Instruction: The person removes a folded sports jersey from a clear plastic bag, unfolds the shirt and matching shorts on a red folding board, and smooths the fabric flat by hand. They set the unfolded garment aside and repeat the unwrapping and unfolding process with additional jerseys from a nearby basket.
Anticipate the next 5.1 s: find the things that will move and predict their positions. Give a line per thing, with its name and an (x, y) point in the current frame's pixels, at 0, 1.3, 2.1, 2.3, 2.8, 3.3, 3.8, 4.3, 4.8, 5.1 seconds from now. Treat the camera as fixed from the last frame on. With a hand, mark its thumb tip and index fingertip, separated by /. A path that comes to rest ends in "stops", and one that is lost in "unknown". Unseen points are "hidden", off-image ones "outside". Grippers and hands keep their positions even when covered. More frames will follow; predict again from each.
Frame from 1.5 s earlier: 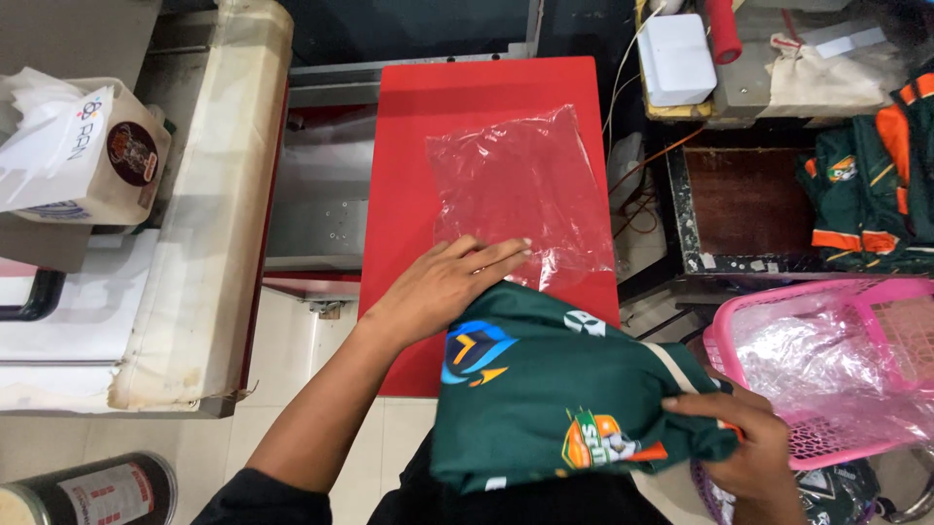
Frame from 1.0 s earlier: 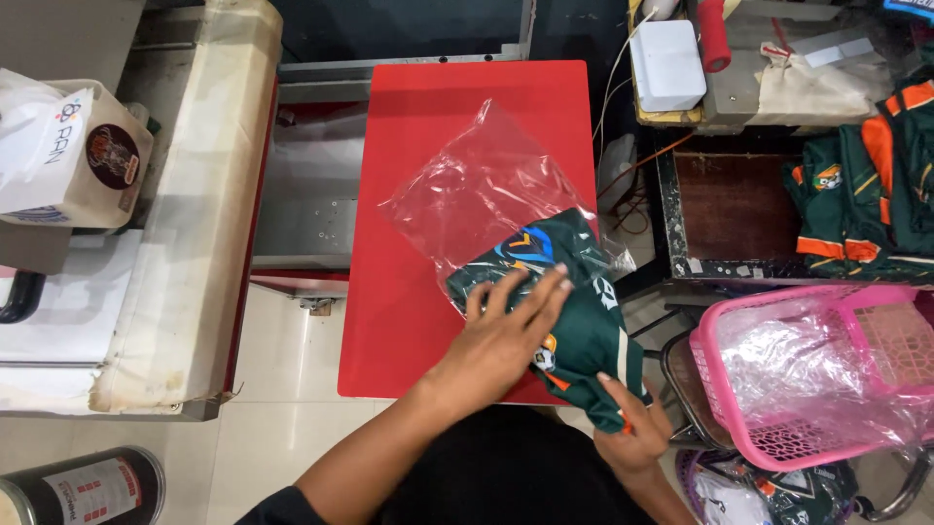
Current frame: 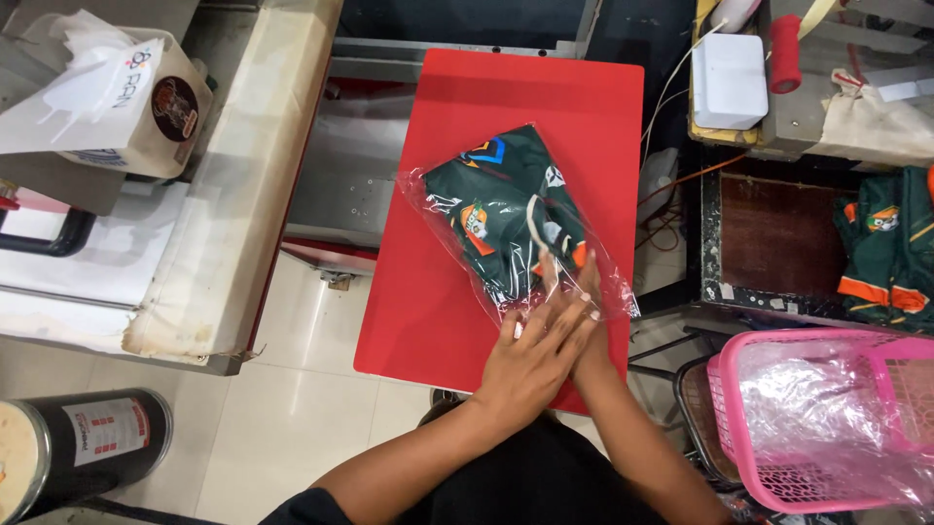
green and orange sports jersey: (506, 211) (518, 165) (530, 189) (529, 189) (528, 187) (529, 187) (525, 202) (521, 234) stops
clear plastic bag: (511, 226) (524, 198) (547, 209) (545, 209) (544, 209) (543, 209) (540, 225) (533, 260) (532, 251) (532, 259)
left hand: (561, 354)/(587, 312) (565, 246)/(557, 225) (500, 333)/(500, 352) (500, 323)/(501, 336) (497, 328)/(496, 323) (479, 326)/(497, 316) (448, 339)/(453, 333) (428, 369)/(427, 350) (516, 333)/(523, 280) (426, 357)/(452, 345)
right hand: (526, 306)/(551, 254) (531, 249)/(545, 201) (675, 302)/(680, 299) (664, 279)/(662, 288) (661, 286)/(659, 296) (658, 287)/(656, 296) (653, 322)/(652, 331) (663, 365)/(669, 353) (539, 323)/(538, 273) (635, 341)/(618, 328)

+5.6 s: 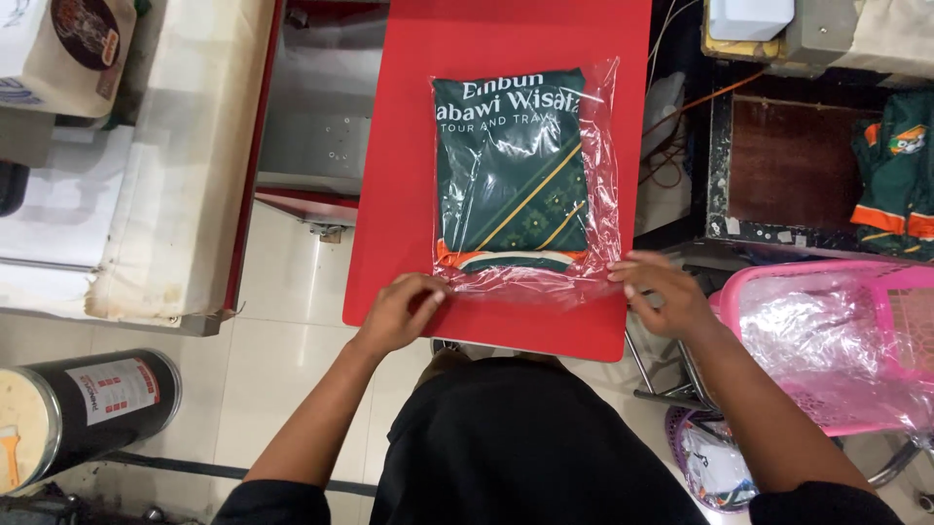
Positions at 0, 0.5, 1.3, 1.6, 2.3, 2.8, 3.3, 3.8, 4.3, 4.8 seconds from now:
green and orange sports jersey: (511, 172) (511, 171) (507, 168) (508, 160) (494, 226) (501, 231) (500, 234) (504, 229) (499, 208) (512, 200)
clear plastic bag: (525, 182) (526, 170) (524, 172) (523, 164) (502, 223) (508, 230) (507, 232) (509, 227) (507, 205) (519, 196)
left hand: (440, 296)/(440, 290) (437, 243)/(419, 227) (540, 264)/(553, 238) (499, 196)/(517, 163) (507, 217)/(490, 167) (512, 215)/(498, 170) (513, 215)/(499, 174) (513, 210)/(499, 170) (506, 200)/(485, 153) (471, 242)/(458, 218)
right hand: (628, 284)/(620, 276) (623, 229)/(620, 236) (626, 218)/(631, 223) (623, 244)/(670, 208) (518, 232)/(544, 172) (523, 224)/(543, 169) (523, 222)/(541, 171) (524, 217)/(542, 167) (518, 200)/(542, 141) (568, 224)/(583, 202)

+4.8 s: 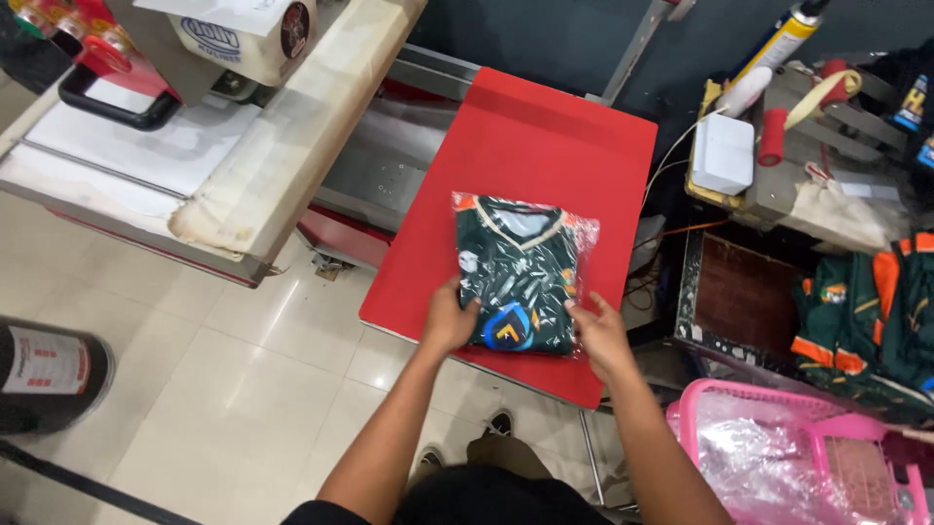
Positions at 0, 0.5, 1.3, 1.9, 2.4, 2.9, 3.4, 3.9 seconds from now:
green and orange sports jersey: (517, 277) (599, 433) outside outside stops
clear plastic bag: (522, 276) (602, 430) outside outside stops
green and orange jersey with shorts: hidden hidden outside outside (884, 222) (782, 183) (528, 310) (534, 317)
left hand: (480, 297)/(473, 275) (571, 496)/(569, 451) outside outside (574, 495)/(567, 469) (504, 350)/(515, 335) (446, 288)/(438, 263) (485, 293)/(486, 252)
right hand: (565, 301)/(578, 289) (630, 472)/(628, 457) outside outside unknown

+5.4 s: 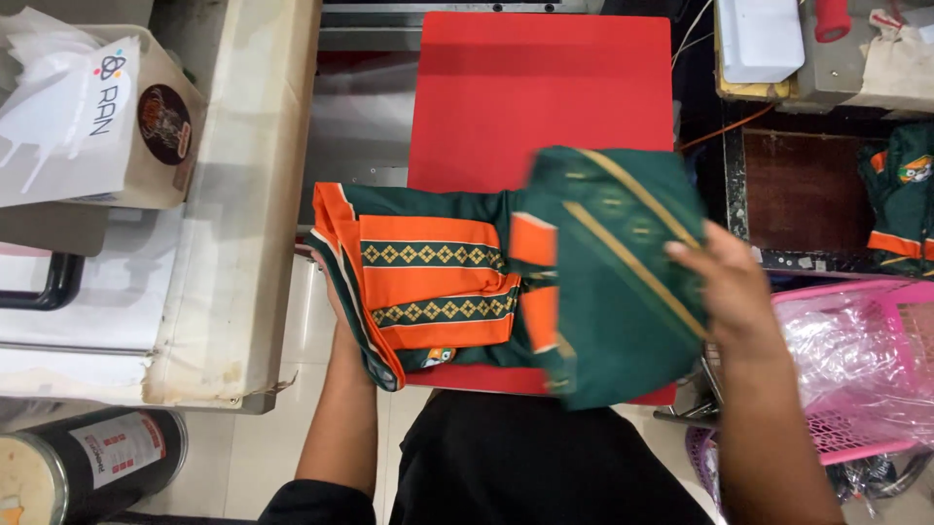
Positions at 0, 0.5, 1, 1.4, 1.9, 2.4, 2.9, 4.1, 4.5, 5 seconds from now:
green and orange jersey with shorts: (518, 280) (522, 280) (537, 282) (534, 284) (540, 284) (547, 236) (545, 240) (556, 291) (548, 225) (532, 227)
left hand: (310, 240)/(343, 206) (396, 262)/(368, 231) (620, 403)/(620, 355) (641, 394)/(678, 378) (411, 241)/(411, 226) (460, 184)/(453, 159) (448, 321)/(455, 298) (301, 498)/(356, 464) (392, 121)/(426, 116) (380, 262)/(368, 255)
right hand: (668, 254)/(660, 230) (680, 275)/(711, 240) (595, 262)/(617, 261) (800, 320)/(818, 296) (697, 274)/(691, 260) (691, 214)/(686, 183) (694, 294)/(694, 284) (804, 404)/(792, 396) (764, 252)/(758, 241) (684, 269)/(686, 267)

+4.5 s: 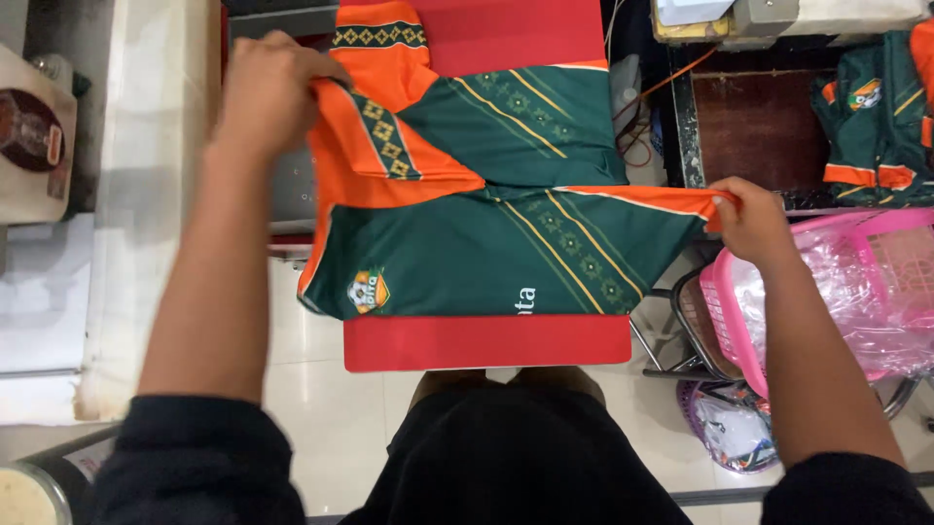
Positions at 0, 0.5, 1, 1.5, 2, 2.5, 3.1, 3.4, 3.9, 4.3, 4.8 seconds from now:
left hand: (305, 98)/(340, 89) (328, 248)/(318, 242) (274, 281)/(293, 271) (261, 290)/(285, 275) (312, 292)/(310, 287) (373, 192)/(366, 179) (304, 239)/(355, 228) (289, 236)/(347, 222) (324, 271)/(325, 263) (315, 293)/(303, 275) (358, 241)/(347, 240)
right hand: (711, 194)/(705, 184) (640, 221)/(642, 219) (698, 223)/(675, 209) (724, 259)/(700, 238) (674, 275)/(675, 263) (578, 203)/(583, 196) (396, 180)/(386, 156) (456, 266)/(441, 263) (581, 238)/(585, 206) (581, 267)/(586, 236) (491, 305)/(480, 263)

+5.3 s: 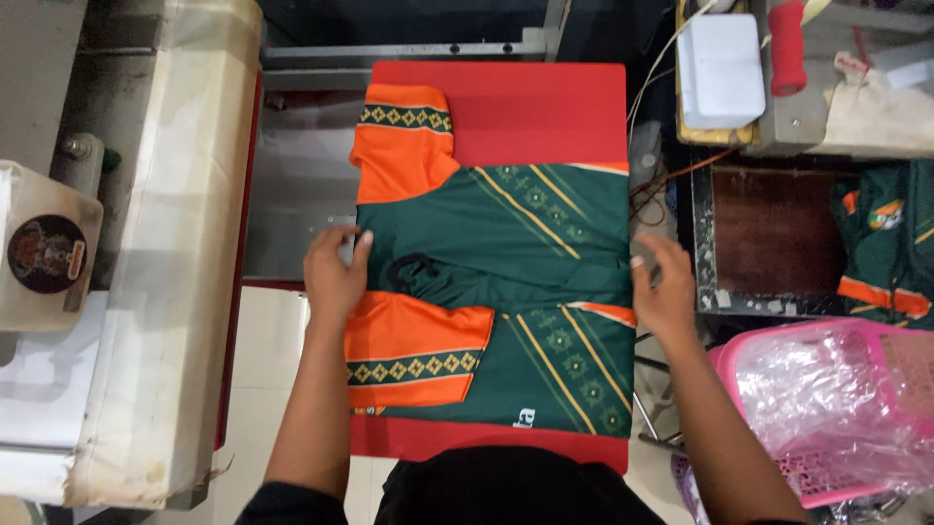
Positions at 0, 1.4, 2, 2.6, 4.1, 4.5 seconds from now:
green and orange jersey with shorts: (493, 289) (493, 330) (493, 330) (484, 331) (483, 334) (489, 337)
left hand: (371, 233)/(358, 229) (344, 359)/(325, 338) (322, 276)/(323, 264) (306, 229)/(321, 241) (307, 252)/(297, 250) (367, 372)/(373, 349)
right hand: (631, 258)/(634, 233) (640, 374)/(647, 359) (643, 340)/(647, 334) (651, 340)/(653, 333) (661, 361)/(661, 348) (653, 366)/(654, 355)

